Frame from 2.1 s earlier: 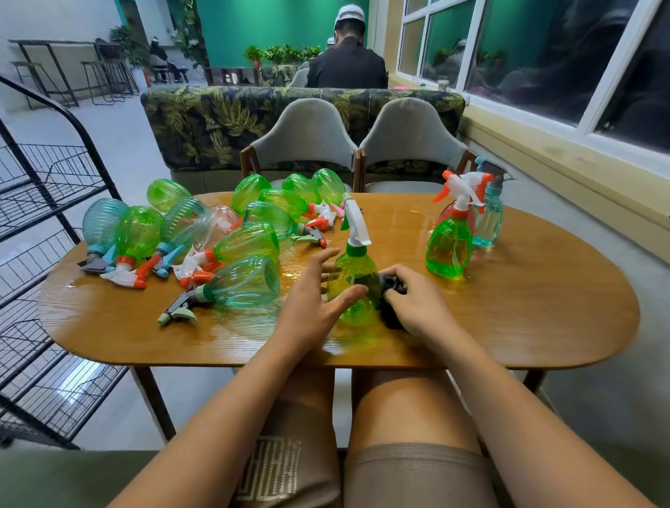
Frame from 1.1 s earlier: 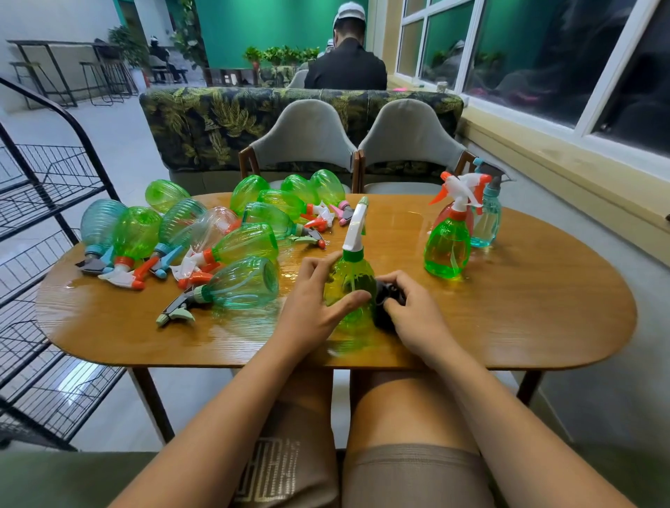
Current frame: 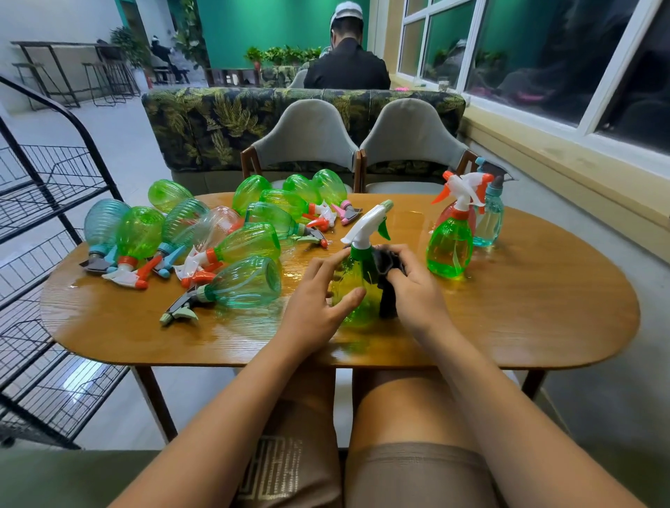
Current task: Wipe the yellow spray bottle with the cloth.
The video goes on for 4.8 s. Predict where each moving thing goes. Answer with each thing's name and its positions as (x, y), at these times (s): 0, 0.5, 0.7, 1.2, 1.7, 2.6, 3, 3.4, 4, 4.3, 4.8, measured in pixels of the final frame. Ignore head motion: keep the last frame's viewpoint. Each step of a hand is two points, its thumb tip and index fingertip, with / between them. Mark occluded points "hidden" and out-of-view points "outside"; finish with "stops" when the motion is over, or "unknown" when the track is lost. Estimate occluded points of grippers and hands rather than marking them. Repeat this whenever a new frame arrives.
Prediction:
dark cloth: (384, 278) (384, 301) (387, 308) (384, 268) (390, 297) (386, 273) (389, 286) (385, 299) (385, 280) (380, 268) (383, 297)
left hand: (361, 287)/(349, 246) (360, 288)/(346, 249) (370, 293)/(347, 247) (368, 294)/(348, 246) (361, 291)/(346, 253) (367, 293)/(342, 253) (362, 290)/(344, 247) (367, 291)/(344, 251) (373, 301)/(345, 252) (367, 299)/(341, 250) (371, 296)/(345, 257)
right hand: (389, 268)/(374, 252) (387, 302)/(378, 294) (389, 294)/(372, 285) (385, 258)/(368, 239) (391, 291)/(373, 276) (390, 264)/(382, 239) (393, 281)/(378, 251) (388, 303)/(380, 293) (392, 272)/(377, 261) (388, 267)/(376, 243) (389, 305)/(377, 290)

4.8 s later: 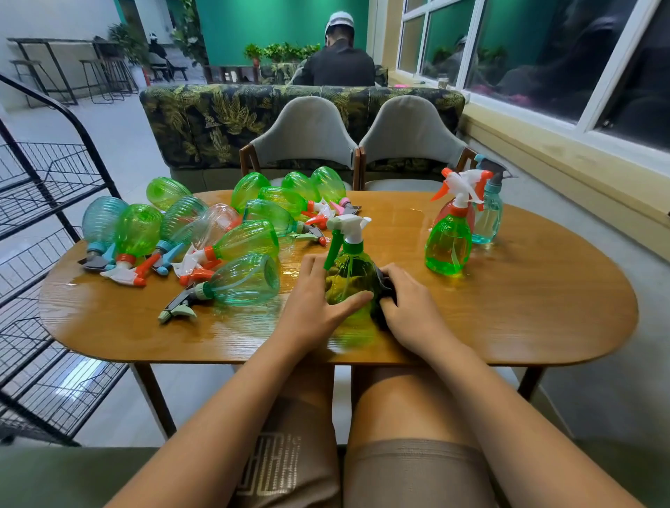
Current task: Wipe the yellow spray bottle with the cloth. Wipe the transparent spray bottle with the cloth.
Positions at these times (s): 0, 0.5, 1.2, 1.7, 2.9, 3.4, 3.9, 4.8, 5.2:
yellow spray bottle: (352, 271) (352, 271) (354, 272) (353, 270) (400, 218) (408, 219) stops
dark cloth: (382, 294) (384, 277) (384, 282) (384, 298) (391, 293) stops
transparent teal spray bottle with grey trigger: (231, 285) (231, 285) (231, 285) (231, 285) (231, 285) (231, 285) (231, 285) (303, 285) (345, 289)
left hand: (370, 293)/(344, 254) (360, 295)/(340, 250) (371, 299)/(344, 245) (367, 295)/(343, 247) (416, 235)/(386, 203) (402, 235)/(382, 206) (313, 261)/(304, 218) (328, 308)/(323, 247) (362, 317)/(368, 258)
right hand: (387, 302)/(376, 287) (385, 271)/(380, 265) (388, 286)/(377, 277) (394, 303)/(392, 299) (405, 298)/(405, 297) stops

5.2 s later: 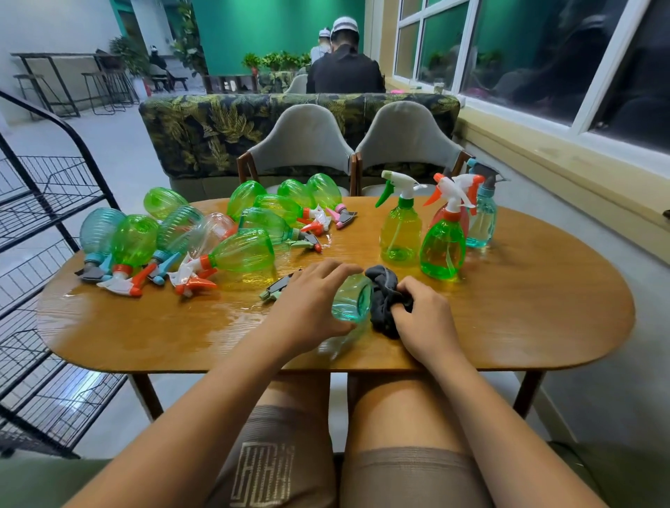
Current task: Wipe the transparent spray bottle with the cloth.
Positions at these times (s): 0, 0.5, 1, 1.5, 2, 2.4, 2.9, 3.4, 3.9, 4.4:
dark cloth: (385, 300) (384, 300) (385, 299) (382, 298) (377, 294) (355, 278) (359, 289) (337, 289) (352, 302) (360, 286)
transparent teal spray bottle with grey trigger: (337, 296) (307, 314) (269, 301) (308, 302) (306, 302) (313, 307) stops
left hand: (357, 324)/(361, 265) (344, 321)/(322, 301) (298, 320)/(273, 276) (316, 321)/(296, 270) (306, 301)/(282, 270) (310, 306)/(292, 275) (315, 309)/(297, 277) stops
right hand: (398, 304)/(398, 303) (398, 303)/(398, 303) (397, 303)/(397, 302) (396, 303)/(382, 261) (379, 318)/(375, 289) (364, 287)/(355, 259) (381, 299)/(358, 278) (352, 290)/(334, 281) (370, 317)/(352, 299) (381, 301)/(365, 283)

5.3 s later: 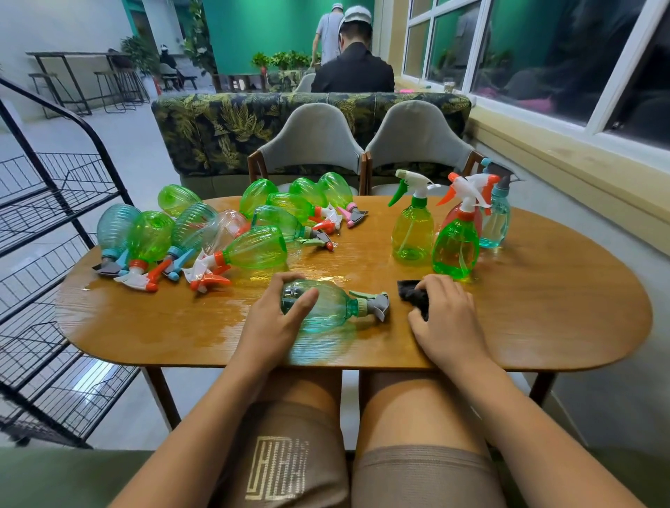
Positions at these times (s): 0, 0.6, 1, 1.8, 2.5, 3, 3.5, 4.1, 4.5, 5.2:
dark cloth: (412, 295) (433, 294) (433, 294) (414, 303) (368, 298) (364, 278) (372, 297) (384, 296) (386, 325) (410, 301)
transparent teal spray bottle with grey trigger: (328, 305) (318, 299) (322, 290) (328, 296) (332, 297) stops
left hand: (315, 289)/(304, 276) (294, 277)/(293, 274) (315, 300)/(289, 261) (320, 299)/(305, 265) (325, 300)/(312, 266) (325, 300)/(312, 266) (327, 298)/(311, 268) (326, 298)/(310, 268) (327, 298)/(311, 268) (331, 294)/(313, 259)
right hand: (417, 314)/(418, 294) (369, 303)/(364, 286) (368, 282)/(377, 271) (423, 312)/(408, 284) (384, 307)/(362, 288) (383, 284)/(365, 270) (390, 323)/(375, 289) (402, 309)/(385, 280) (403, 339)/(385, 309) (423, 300)/(402, 282)

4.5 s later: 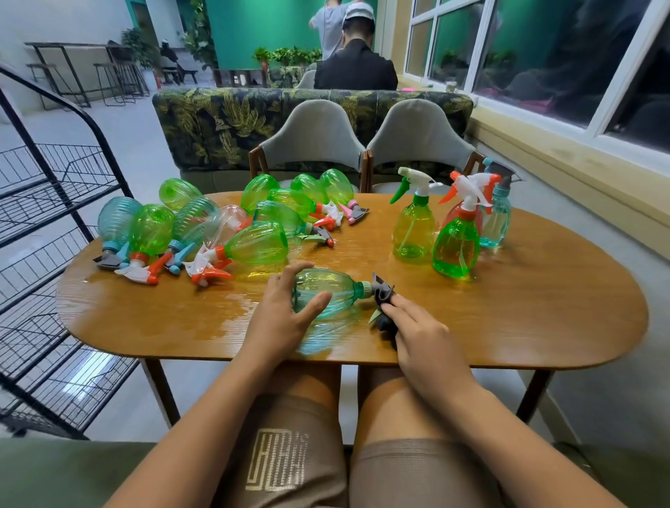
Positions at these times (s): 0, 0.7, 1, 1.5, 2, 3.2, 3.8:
dark cloth: (386, 320) (410, 298) (411, 289) (411, 293) (413, 301) (440, 324) (386, 287)
transparent teal spray bottle with grey trigger: (334, 291) (336, 290) (340, 288) (341, 287) (340, 272) (342, 282) (351, 284)
left hand: (328, 293)/(312, 263) (333, 289)/(315, 254) (346, 307)/(344, 250) (344, 303)/(347, 252) (359, 280)/(329, 248) (357, 288)/(332, 259) (364, 299)/(346, 266)
right hand: (403, 335)/(386, 306) (423, 297)/(403, 279) (410, 293)/(401, 287) (419, 289)/(404, 287) (421, 290)/(405, 289) (457, 335)/(418, 294) (394, 295)/(378, 265)

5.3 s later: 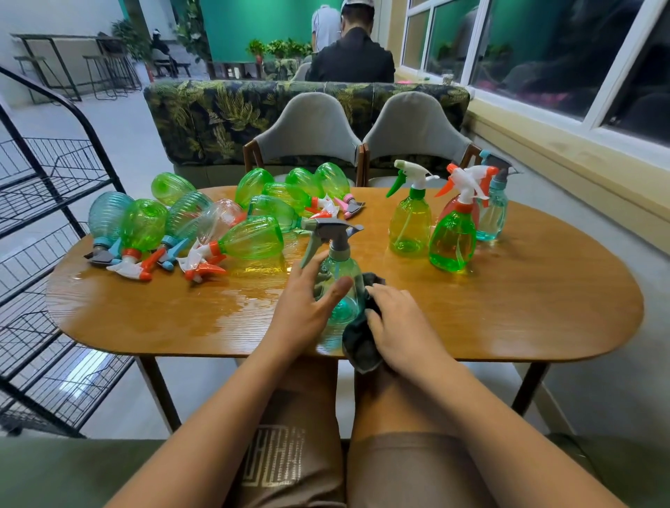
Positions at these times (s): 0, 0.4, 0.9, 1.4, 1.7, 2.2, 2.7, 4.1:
dark cloth: (363, 330) (378, 297) (373, 295) (370, 318) (372, 324) (372, 277) (373, 302) (376, 295)
left hand: (350, 276)/(333, 249) (353, 281)/(334, 248) (353, 283)/(337, 256) (346, 277)/(336, 251) (340, 276)/(335, 246) (339, 274)/(333, 244) (336, 274)/(334, 244) (343, 277)/(333, 250)
right hand: (370, 307)/(367, 285) (368, 273)/(376, 253) (374, 264)/(368, 248) (380, 300)/(368, 290) (380, 300)/(370, 288) (365, 258)/(368, 234) (378, 294)/(371, 284) (382, 298)/(374, 285)

